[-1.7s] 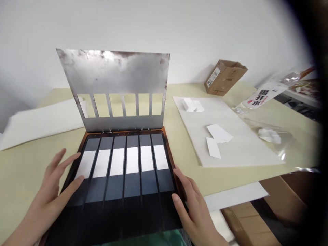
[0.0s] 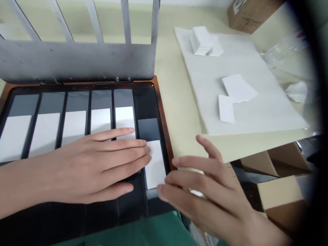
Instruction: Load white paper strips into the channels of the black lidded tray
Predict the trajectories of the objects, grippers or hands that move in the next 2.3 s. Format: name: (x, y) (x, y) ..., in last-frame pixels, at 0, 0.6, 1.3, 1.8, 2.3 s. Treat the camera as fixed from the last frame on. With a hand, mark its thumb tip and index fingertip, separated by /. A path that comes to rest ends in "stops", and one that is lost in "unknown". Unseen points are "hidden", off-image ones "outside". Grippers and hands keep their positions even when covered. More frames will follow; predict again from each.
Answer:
white paper strip with clear film: (154, 165) (154, 162) (150, 158) (145, 159) hidden
left hand: (133, 188)/(151, 161) (127, 202)/(154, 180) (133, 196)/(153, 171) (132, 195)/(154, 172) (130, 241)/(157, 206)
right hand: (169, 187)/(163, 192) (165, 159)/(155, 162) (182, 181)/(168, 173) (167, 216)/(158, 183) (168, 197)/(157, 175)

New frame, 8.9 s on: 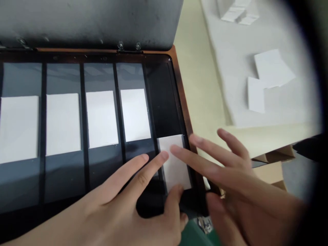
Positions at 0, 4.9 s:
white paper strip with clear film: (174, 163) (182, 141)
white paper strip with clear film: (136, 115) (159, 148)
right hand: (205, 188)/(185, 178) (171, 142)/(165, 149)

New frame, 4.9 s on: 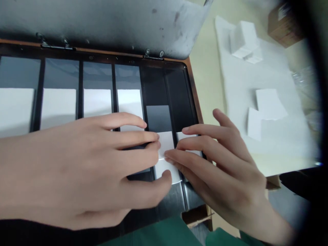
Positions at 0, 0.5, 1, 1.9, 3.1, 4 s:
right hand: (179, 154)/(174, 159) (181, 150)/(175, 155) (191, 190)/(176, 174) (193, 176)/(176, 167) (179, 157)/(164, 157) (178, 169)/(157, 168)

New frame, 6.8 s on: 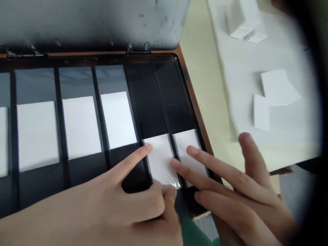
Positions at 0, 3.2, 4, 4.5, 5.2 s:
left hand: (165, 226)/(169, 212) (166, 220)/(178, 215) (171, 221)/(178, 213) (170, 234)/(180, 217) (168, 216)/(175, 211)

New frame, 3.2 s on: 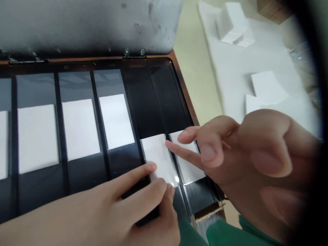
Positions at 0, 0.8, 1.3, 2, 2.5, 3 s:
left hand: (165, 219)/(176, 214) (170, 220)/(177, 211) (168, 233)/(179, 216) (167, 215)/(174, 210) (170, 210)/(173, 203) (170, 212)/(176, 202)

